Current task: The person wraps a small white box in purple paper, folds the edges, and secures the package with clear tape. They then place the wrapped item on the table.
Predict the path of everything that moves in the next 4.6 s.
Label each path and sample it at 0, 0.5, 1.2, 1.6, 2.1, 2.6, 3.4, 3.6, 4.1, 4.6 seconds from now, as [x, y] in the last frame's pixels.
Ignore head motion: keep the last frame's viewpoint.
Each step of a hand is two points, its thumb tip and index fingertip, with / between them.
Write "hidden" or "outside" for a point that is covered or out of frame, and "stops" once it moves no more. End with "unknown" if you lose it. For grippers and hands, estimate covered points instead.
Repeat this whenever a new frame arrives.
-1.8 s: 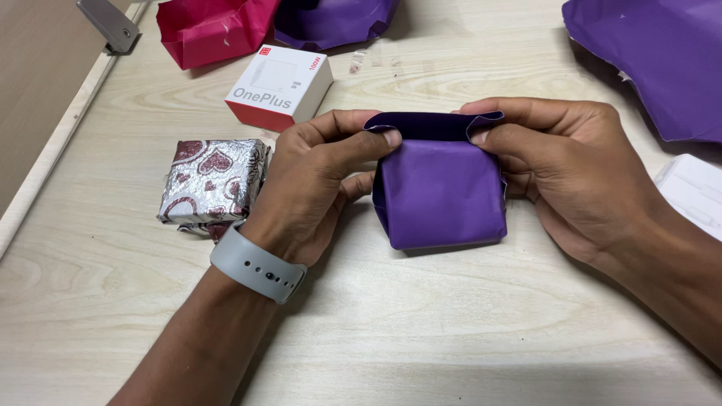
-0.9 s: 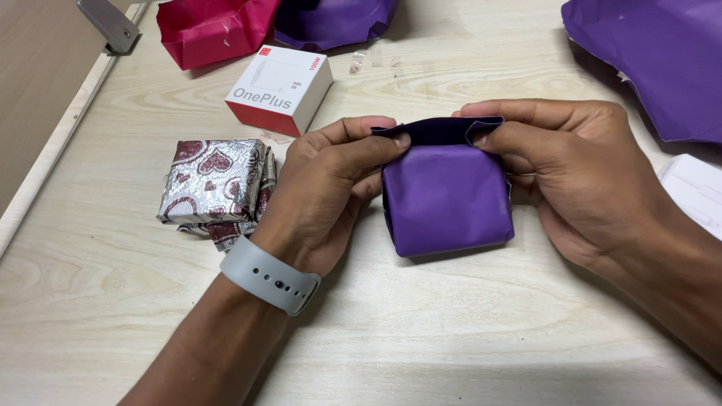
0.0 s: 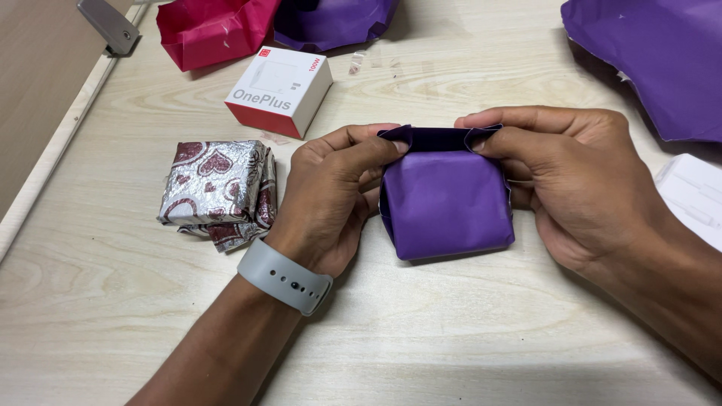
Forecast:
small box wrapped in purple paper: [444, 201] [455, 190] [437, 174] [435, 175] [435, 180] [433, 197] [428, 213] [391, 201] [365, 203] [389, 186]
silver foil package with hearts: [212, 183] [212, 183] [212, 183] [212, 183] [212, 183] [212, 183] [212, 183] [203, 174] [184, 168] [180, 172]
left hand: [399, 146]/[395, 145] [416, 135]/[419, 132] [390, 122]/[391, 122] [412, 124]/[395, 122] [386, 114]/[397, 126] [404, 151]/[414, 144] [401, 189]/[415, 179] [360, 182]/[374, 173] [331, 185]/[349, 168] [359, 167]/[375, 160]
right hand: [484, 143]/[464, 133] [493, 130]/[475, 126] [492, 119]/[461, 117] [480, 129]/[457, 123] [479, 135]/[459, 112] [468, 150]/[446, 133] [454, 165]/[429, 147] [448, 157]/[429, 136] [471, 194]/[463, 185] [580, 120]/[589, 107]

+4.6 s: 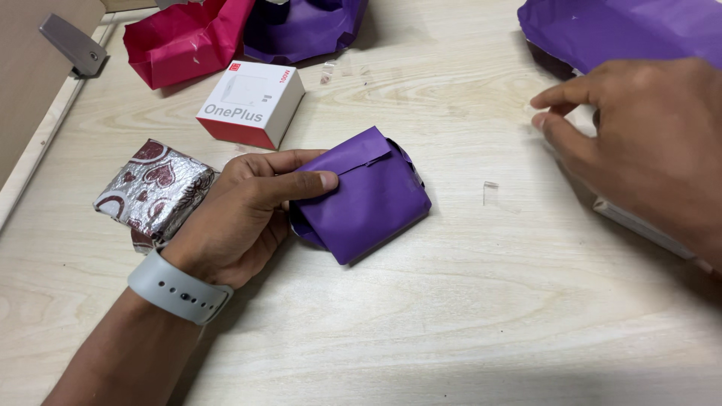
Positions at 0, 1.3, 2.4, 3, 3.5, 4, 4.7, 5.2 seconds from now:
small box wrapped in purple paper: [362, 196] [396, 172] [394, 177] stops
piece of clear tape: [490, 192] [493, 198] [418, 159] [385, 151] [383, 156] [383, 150] stops
left hand: [330, 179]/[349, 171] [369, 156]/[383, 142] [369, 156]/[381, 148] stops
right hand: [543, 124]/[551, 111] [503, 206]/[513, 194] [412, 148]/[428, 147] [393, 138]/[397, 127] [389, 146]/[400, 130] [392, 157]/[391, 133] [407, 148]/[408, 131] [402, 155]/[393, 145]

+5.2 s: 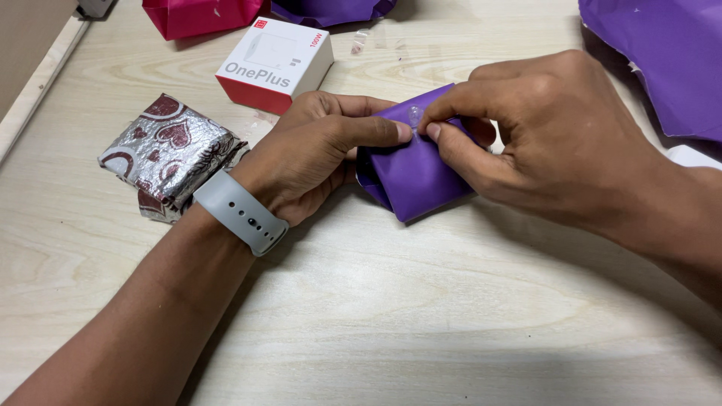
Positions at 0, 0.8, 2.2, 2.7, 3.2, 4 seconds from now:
small box wrapped in purple paper: [422, 158] [428, 153] [441, 168] [441, 173] [438, 175] [430, 175]
left hand: [405, 131]/[416, 124] [403, 130]/[414, 126] [398, 93]/[407, 87] [399, 117]/[409, 95] [390, 106]/[401, 92] [390, 87]/[395, 67]
right hand: [441, 132]/[430, 121] [483, 88]/[478, 77] [463, 219]/[467, 130] [495, 233]/[469, 125] [445, 255]/[460, 134] [449, 237]/[445, 128]

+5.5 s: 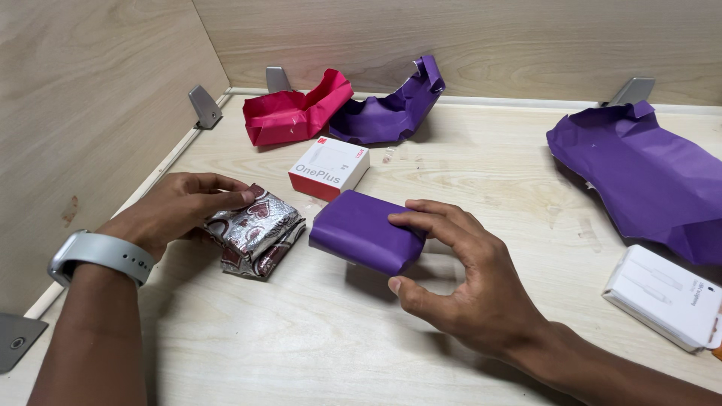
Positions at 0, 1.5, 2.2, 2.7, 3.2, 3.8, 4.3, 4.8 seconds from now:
small box wrapped in purple paper: [368, 231] [270, 227] [228, 212] [279, 204] stops
silver foil package with hearts: [253, 222] [307, 221] stops
left hand: [255, 195]/[245, 205] [212, 156]/[221, 159] [117, 110]/[124, 107] [150, 101]/[162, 93] [356, 121]/[356, 123] [445, 215]/[446, 209] [447, 225]/[447, 216] [448, 230]/[449, 224]
right hand: [396, 294]/[392, 225] [295, 294]/[315, 242] [281, 275]/[296, 218] [363, 289]/[381, 237] [436, 286]/[453, 236] [495, 284]/[522, 235] [493, 285]/[513, 237] [494, 287]/[508, 247]

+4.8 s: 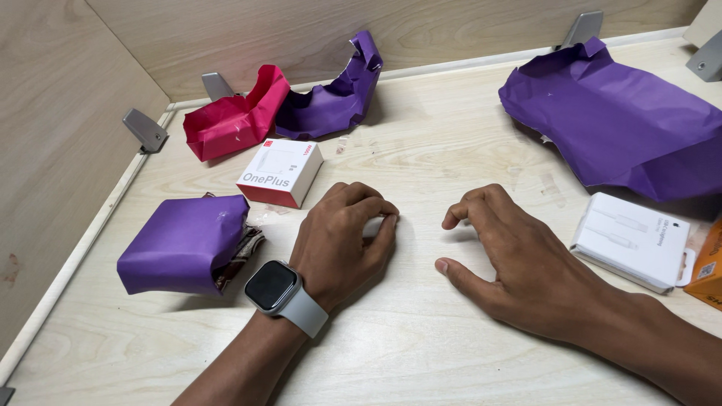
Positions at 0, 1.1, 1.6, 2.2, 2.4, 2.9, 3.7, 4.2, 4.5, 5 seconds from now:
white Apple cable box: [632, 241] [632, 241] [614, 243] [591, 246] [581, 233] [507, 252] [467, 216] [444, 219] stops
left hand: [391, 222]/[391, 215] [418, 200]/[415, 195] [418, 200]/[419, 196] [415, 203]/[417, 197] [417, 202]/[419, 198] [421, 198]/[421, 193] [422, 171]/[421, 189] [399, 150]/[374, 124] [394, 103]/[342, 91] [395, 63]/[363, 77]
right hand: [444, 271]/[453, 226] [455, 261]/[457, 245] [531, 225]/[537, 190] [581, 265]/[556, 201] [559, 244]/[545, 184] [490, 304]/[435, 255] [477, 262]/[470, 217] [459, 284]/[468, 218] [459, 274]/[472, 212] [470, 274]/[474, 205]

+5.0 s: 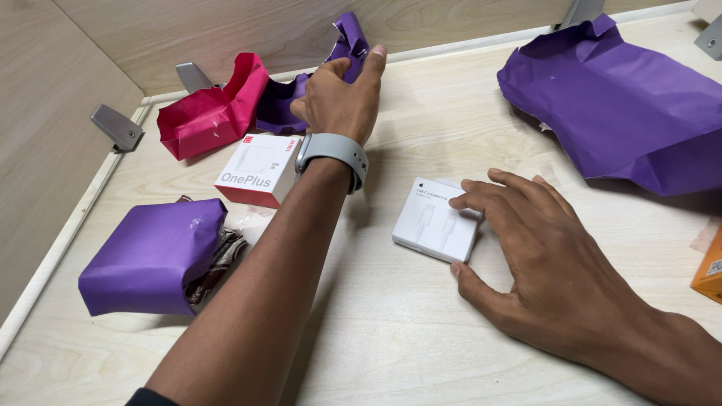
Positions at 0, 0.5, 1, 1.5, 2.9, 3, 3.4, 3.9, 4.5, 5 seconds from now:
white Apple cable box: [438, 220] [442, 222] [492, 174] [464, 202] [366, 261] [370, 260] [365, 259] [371, 258] [384, 253] [385, 257]
small creased purple wrapping paper: [310, 92] [326, 89] [385, 103] [377, 184] [358, 206] [355, 207] [358, 210] [366, 211] [378, 206] [380, 207]
left hand: [381, 53]/[348, 67] [391, 63]/[382, 62] [410, 170]/[406, 156] [371, 297]/[381, 275] [397, 321]/[330, 214] [395, 313]/[324, 209] [387, 302]/[343, 223] [391, 321]/[352, 245] [384, 309]/[361, 267] [374, 301]/[363, 291]
right hand: [462, 276]/[465, 204] [466, 278]/[466, 194] [518, 228]/[557, 142] [501, 262]/[533, 167] [423, 314]/[419, 227] [425, 308]/[421, 222] [427, 296]/[418, 227] [457, 301]/[428, 263] [422, 318]/[418, 250] [432, 307]/[428, 254]

